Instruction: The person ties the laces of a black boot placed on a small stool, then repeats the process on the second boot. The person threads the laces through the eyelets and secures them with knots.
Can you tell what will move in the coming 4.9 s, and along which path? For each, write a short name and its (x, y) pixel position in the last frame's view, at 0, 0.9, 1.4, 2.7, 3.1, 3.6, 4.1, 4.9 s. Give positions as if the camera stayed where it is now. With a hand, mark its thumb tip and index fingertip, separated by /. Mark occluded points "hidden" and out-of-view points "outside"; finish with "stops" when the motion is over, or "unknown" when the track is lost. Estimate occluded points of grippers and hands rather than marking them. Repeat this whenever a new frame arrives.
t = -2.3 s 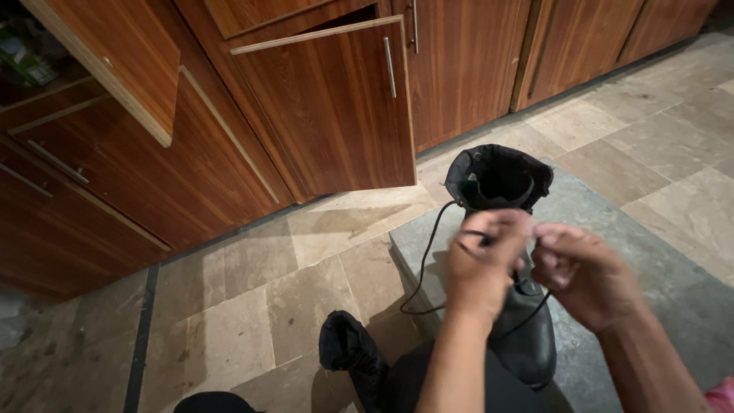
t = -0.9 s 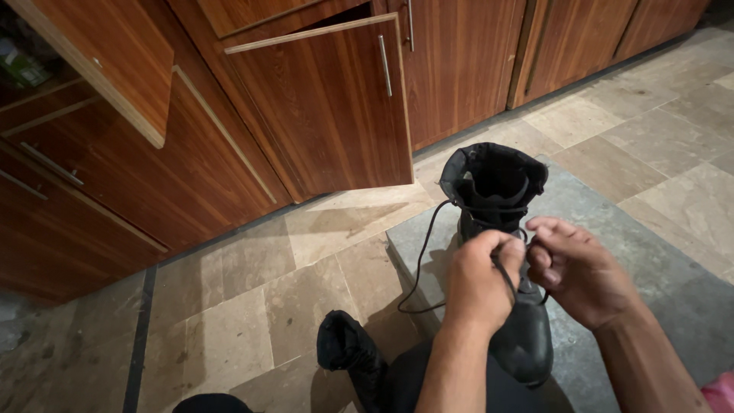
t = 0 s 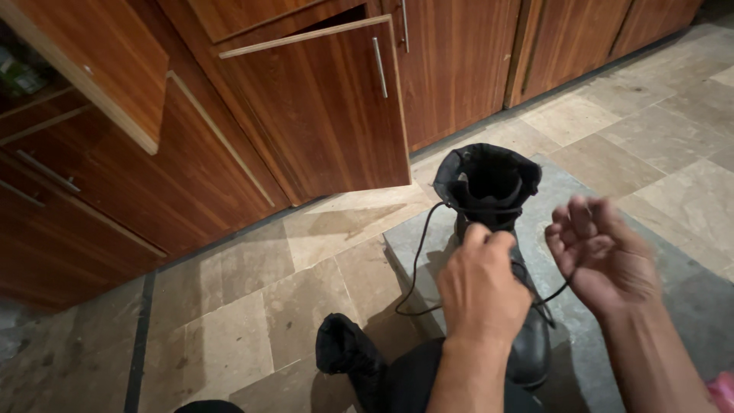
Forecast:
black bootlace: (516, 266) (532, 242) (526, 232) (521, 233) (522, 229) (517, 222) stops
left hand: (506, 271)/(512, 245) (529, 194)/(537, 168) (519, 187)/(509, 186) (513, 188)/(503, 195) (516, 189)/(508, 186) (518, 189)/(510, 188) (519, 191)/(509, 191) (525, 185)/(520, 182)
right hand: (611, 208)/(598, 210) (524, 217)/(520, 202) (522, 213)/(514, 204) (517, 211)/(510, 203) (518, 205)/(519, 200) (517, 207)/(513, 210) (515, 205)/(516, 201) (523, 202)/(532, 193)

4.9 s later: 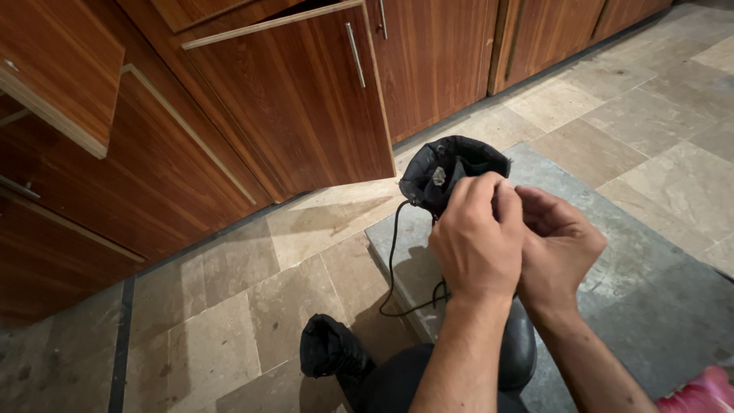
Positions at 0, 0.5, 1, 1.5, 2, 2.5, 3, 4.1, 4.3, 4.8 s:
black bootlace: (502, 220) (491, 236) (485, 239) (484, 245) (480, 231) (480, 231) (478, 229) (489, 237) (489, 240) (485, 261)
left hand: (506, 181)/(502, 177) (410, 168)/(426, 175) (460, 248)/(453, 239) (448, 251)/(432, 230) (426, 225)/(416, 222) (416, 216)/(417, 222) (408, 220)/(406, 221) (471, 226)/(484, 209) (469, 219)/(472, 200) (449, 217)/(448, 202)
right hand: (505, 198)/(515, 188) (502, 206)/(510, 192) (510, 214)/(513, 204) (501, 201)/(505, 201) (544, 179)/(553, 180) (625, 150)/(609, 170) (542, 206)/(562, 196) (514, 194)/(482, 170) (511, 205)/(474, 183) (554, 177)/(538, 158)

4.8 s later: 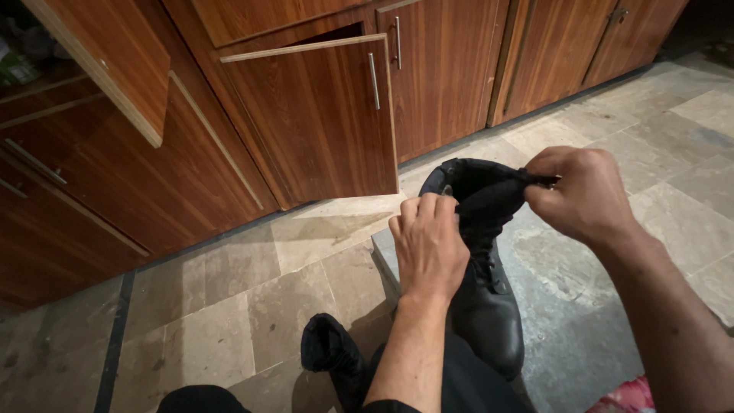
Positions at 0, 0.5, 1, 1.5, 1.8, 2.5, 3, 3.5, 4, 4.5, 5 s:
black leather boot: (482, 266) (481, 271) (495, 266) (541, 274) (542, 268) (542, 268) (542, 268) (542, 268) (542, 268) (505, 263) (509, 267)
black bootlace: (483, 250) (483, 250) (483, 250) (540, 218) (648, 168) (684, 62) (666, 109) (643, 187) (572, 89) (500, 203) (510, 225)
left hand: (456, 216)/(455, 204) (441, 209)/(442, 202) (454, 230)/(445, 187) (512, 207)/(520, 192) (633, 141)/(632, 141) (603, 93)/(640, 154) (503, 198)/(506, 221) (510, 161)/(516, 178) (506, 150)/(500, 158) (467, 175)/(461, 158) (482, 201)/(494, 192)
right hand: (541, 189)/(529, 174) (509, 209)/(505, 195) (534, 209)/(522, 187) (542, 175)/(539, 188) (623, 105)/(573, 135) outside outside (555, 133)/(557, 119) outside/(595, 22) (469, 164)/(468, 176) (518, 177)/(509, 164)

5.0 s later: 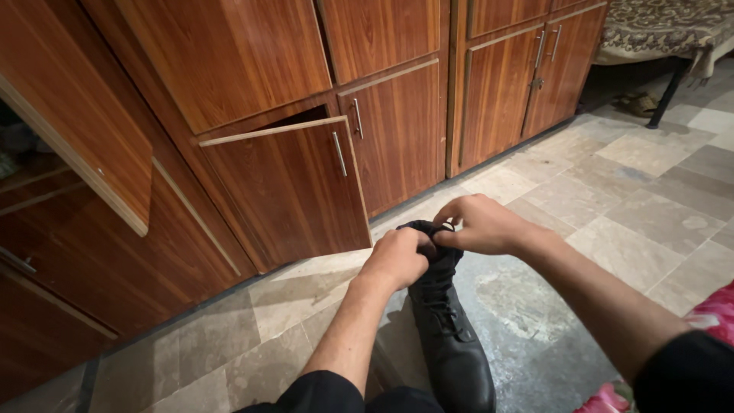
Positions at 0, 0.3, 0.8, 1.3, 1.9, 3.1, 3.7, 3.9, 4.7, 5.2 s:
black leather boot: (445, 317) (445, 317) (443, 316) (441, 316) (449, 313) (445, 318) (439, 312) (445, 305) (487, 268) (528, 277)
left hand: (421, 260)/(431, 251) (436, 243)/(430, 239) (423, 272)/(416, 264) (412, 252)/(401, 253) (407, 276)/(411, 254) (425, 270)/(389, 226) (443, 318)/(409, 277) (445, 317)/(415, 274) (465, 305)/(440, 268) (443, 275)/(423, 250)
right hand: (446, 238)/(440, 226) (444, 239)/(442, 226) (421, 247)/(435, 248) (450, 249)/(443, 233) (458, 227)/(453, 219) (423, 332)/(461, 276) (432, 315)/(448, 273) (436, 308)/(454, 271) (478, 290)/(497, 243) (446, 266)/(466, 246)

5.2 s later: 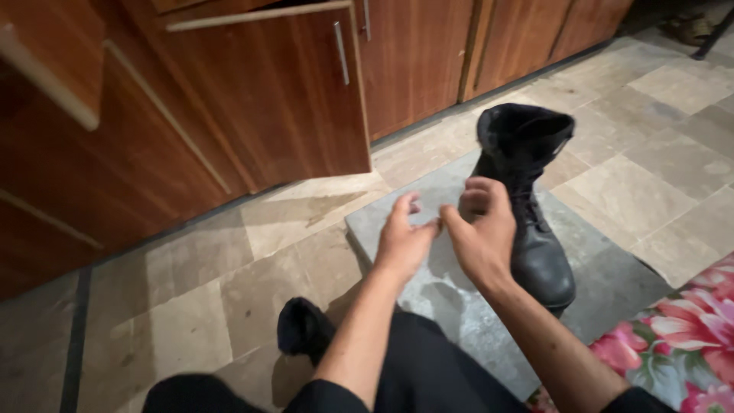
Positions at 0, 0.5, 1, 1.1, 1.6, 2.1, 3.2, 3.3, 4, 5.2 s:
black leather boot: (305, 330) (305, 330) (330, 324) (332, 319) (339, 311) (315, 307) (409, 286) (411, 280) (424, 276) (429, 271)
black bootlace: hidden hidden hidden hidden hidden hidden (431, 243) (431, 243) (430, 219) (390, 199)
left hand: (440, 218)/(418, 190) (346, 249)/(329, 236) (323, 268)/(288, 259) (322, 268)/(297, 268) (316, 268)/(306, 265) (306, 227)/(315, 225) (379, 185)/(383, 187) (380, 183)/(384, 185) (395, 216)/(400, 197) (334, 96)/(346, 104)
right hand: (445, 207)/(469, 185) (363, 230)/(361, 215) (351, 241)/(349, 225) (350, 240)/(348, 225) (352, 237)/(349, 223) (348, 239)/(344, 208) (412, 193)/(423, 169) (418, 192)/(426, 174) (446, 188)/(445, 187) (449, 79)/(429, 119)

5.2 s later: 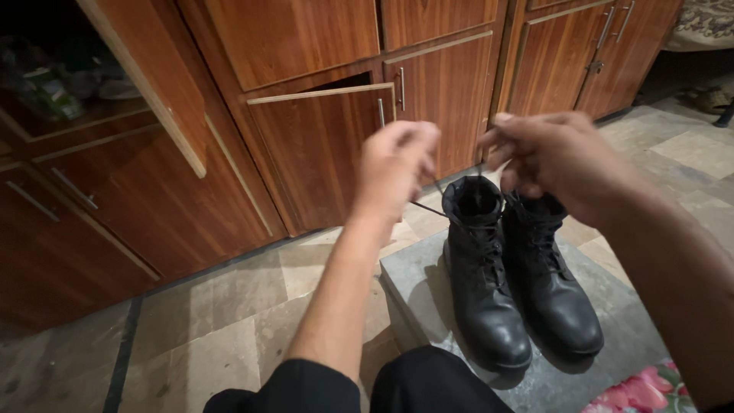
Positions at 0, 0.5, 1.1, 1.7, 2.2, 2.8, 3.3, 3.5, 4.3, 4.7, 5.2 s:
black bootlace: (461, 201) (469, 211) (448, 248) (478, 294) (491, 305) (489, 297) (466, 242) (462, 235) (458, 233) (457, 235) (466, 245)
left hand: (432, 130)/(435, 136) (432, 259)/(433, 270) (403, 184)/(420, 193) (504, 259)/(504, 270) (522, 276)/(525, 286) (466, 237)/(446, 224) (457, 211)/(449, 214) (456, 214)/(449, 198) (453, 218)/(450, 218) (454, 225)/(451, 212) (456, 235)/(447, 239)
right hand: (510, 124)/(492, 150) (520, 108)/(503, 120) (474, 267)/(487, 284) (508, 217)/(488, 225) (525, 265)/(516, 260) (477, 266)/(469, 241) (466, 250)/(469, 211) (463, 257)/(465, 212) (457, 237)/(457, 231) (457, 232)/(461, 228) (471, 247)/(475, 244)

